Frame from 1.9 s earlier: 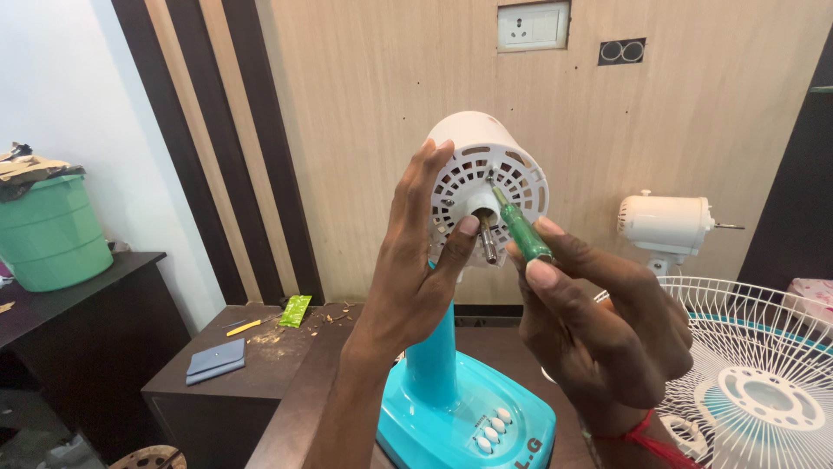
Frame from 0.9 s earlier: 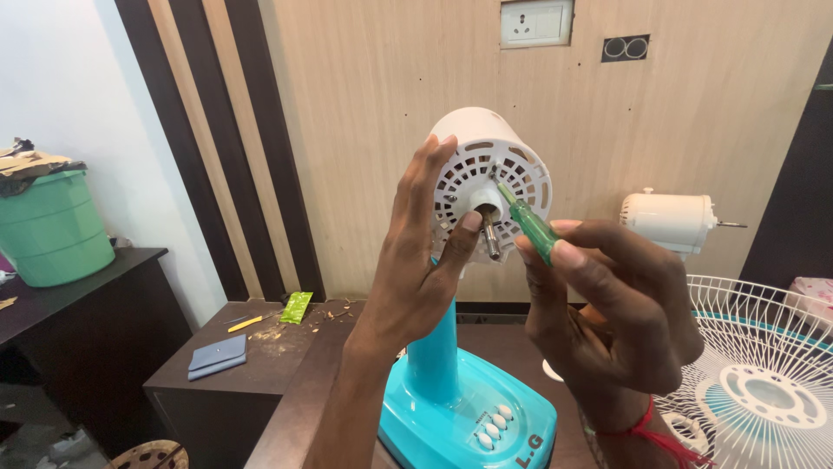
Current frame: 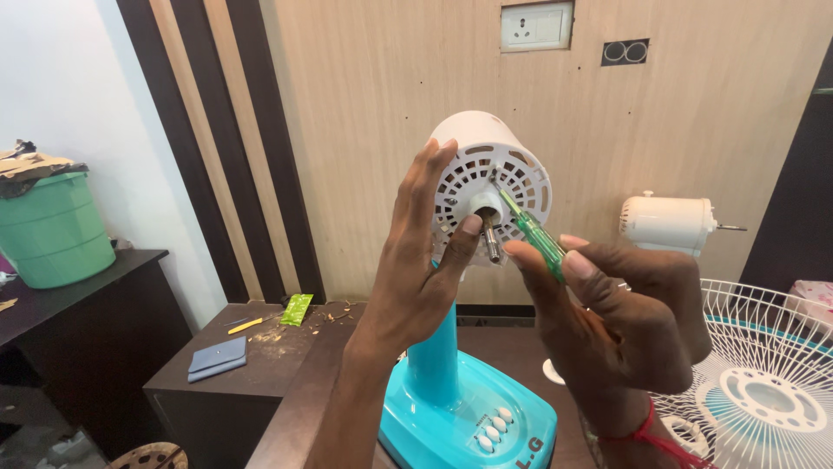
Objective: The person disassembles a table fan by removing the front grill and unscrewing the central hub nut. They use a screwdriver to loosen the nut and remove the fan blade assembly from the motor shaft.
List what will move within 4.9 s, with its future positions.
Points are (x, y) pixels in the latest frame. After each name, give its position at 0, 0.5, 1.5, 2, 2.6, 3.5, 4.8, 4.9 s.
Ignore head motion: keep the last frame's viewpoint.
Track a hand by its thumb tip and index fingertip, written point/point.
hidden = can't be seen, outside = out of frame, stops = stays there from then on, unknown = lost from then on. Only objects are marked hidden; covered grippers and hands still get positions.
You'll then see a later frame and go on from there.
green-handled screwdriver: (535, 234) (536, 242) (527, 229) (523, 235) (556, 222) (526, 235) stops
right hand: (519, 253)/(578, 265) (505, 266)/(588, 280) (506, 246)/(548, 238) (509, 254)/(573, 257) (549, 233)/(621, 245) (510, 253)/(566, 263) (526, 250)/(544, 254) (534, 248)/(547, 251)

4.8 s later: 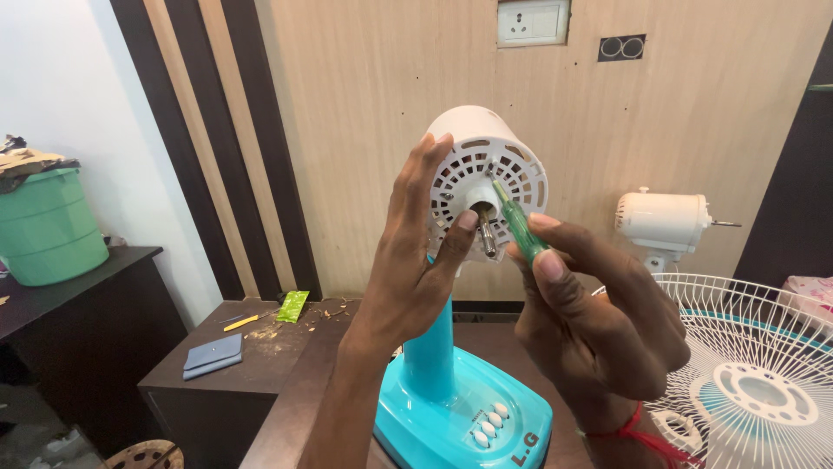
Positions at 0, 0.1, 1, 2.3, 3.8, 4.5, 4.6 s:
green-handled screwdriver: (518, 224) (522, 221) (529, 220) (560, 209) (547, 222) stops
left hand: (474, 214)/(444, 138) (474, 214)/(444, 138) (474, 212)/(444, 139) (479, 215)/(443, 145) (475, 209)/(477, 156) stops
right hand: (521, 243)/(540, 246) (530, 240)/(543, 243) (520, 244)/(579, 249) (541, 238)/(607, 232) (541, 243)/(585, 256) (542, 245)/(580, 243) (543, 245)/(580, 245)

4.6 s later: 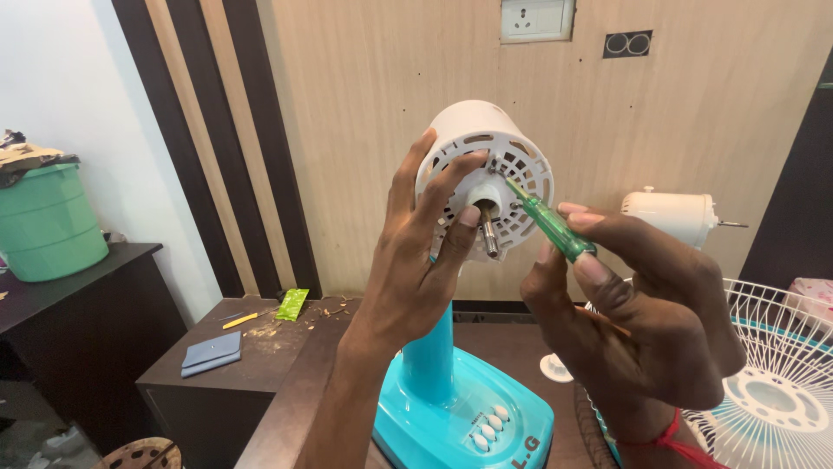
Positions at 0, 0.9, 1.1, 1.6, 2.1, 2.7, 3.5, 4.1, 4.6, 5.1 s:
green-handled screwdriver: (548, 221) (542, 221) (533, 221) (534, 226) (537, 212) (534, 212) (544, 208) (527, 216) (530, 218) (539, 214)
left hand: (476, 210)/(480, 154) (474, 208)/(479, 154) (476, 209)/(480, 154) (474, 210)/(486, 167) (473, 211)/(482, 172) (474, 210)/(479, 174) stops
right hand: (548, 246)/(587, 246) (541, 243)/(582, 260) (532, 254)/(560, 259) (519, 253)/(579, 268) (542, 237)/(579, 231) (551, 238)/(577, 233) (565, 229)/(592, 234) (538, 245)/(569, 238) (528, 248)/(559, 242) (557, 243)/(578, 234)

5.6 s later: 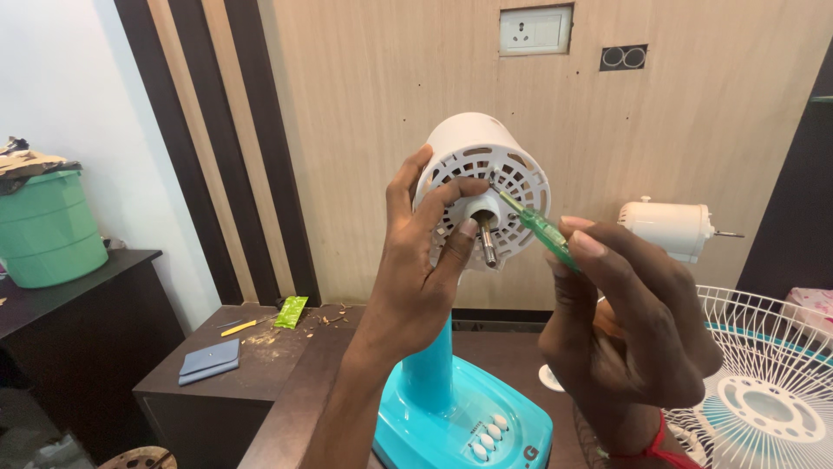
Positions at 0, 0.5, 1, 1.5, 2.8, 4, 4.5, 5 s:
green-handled screwdriver: (539, 228) (528, 226) (546, 226) (549, 226) (522, 226) (530, 229) (530, 228) (522, 231)
right hand: (554, 247)/(587, 239) (528, 258)/(562, 250) (556, 248)/(586, 234) (563, 244)/(598, 238) (539, 255)/(556, 242) (533, 258)/(562, 250) (531, 257)/(563, 246) (537, 259)/(554, 252)

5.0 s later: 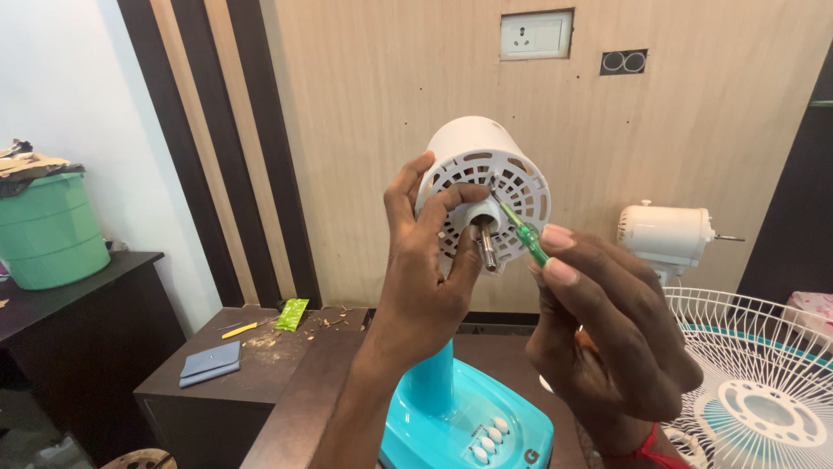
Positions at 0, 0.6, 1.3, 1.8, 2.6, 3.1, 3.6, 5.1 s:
green-handled screwdriver: (526, 234) (529, 240) (532, 246) (539, 246) (537, 250) (538, 252) (573, 255) (584, 423)
small metal screw: (492, 191) (492, 190) (497, 190) (493, 188) (490, 187) (493, 189) (527, 193) hidden
left hand: (475, 234)/(485, 195) (476, 233)/(484, 197) (477, 236)/(488, 192) (476, 241)/(484, 189) (473, 244)/(482, 188) (478, 251)/(491, 193) (473, 295)/(516, 209) (494, 256)/(456, 173)
right hand: (541, 263)/(559, 256) (585, 251)/(594, 230) (520, 253)/(509, 191) (503, 245)/(500, 188) (491, 258)/(496, 191) (492, 256)/(502, 192) (523, 228)/(539, 195) (576, 437)/(551, 405)

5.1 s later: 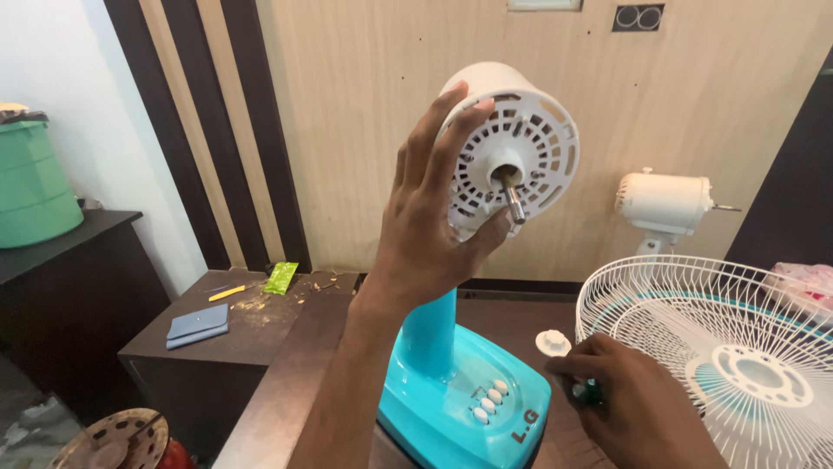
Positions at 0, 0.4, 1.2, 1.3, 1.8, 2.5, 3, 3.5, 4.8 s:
green-handled screwdriver: (587, 390) (575, 378) (571, 378) (570, 378) (568, 378) (681, 202) (719, 181) (655, 284) (604, 260)
left hand: (510, 215)/(475, 117) (509, 218)/(477, 122) (511, 220)/(477, 124) (512, 220)/(478, 125) (513, 221)/(476, 125) (511, 222)/(478, 120) (514, 221)/(479, 117) (517, 221)/(486, 116) (531, 200)/(489, 109)
right hand: (578, 403)/(554, 372) (581, 387)/(562, 367) (564, 393)/(563, 391) (564, 394)/(562, 392) (582, 398)/(570, 379) (643, 205)/(649, 189) (667, 165)/(657, 159) (620, 271)/(639, 247) (553, 240)/(592, 232)

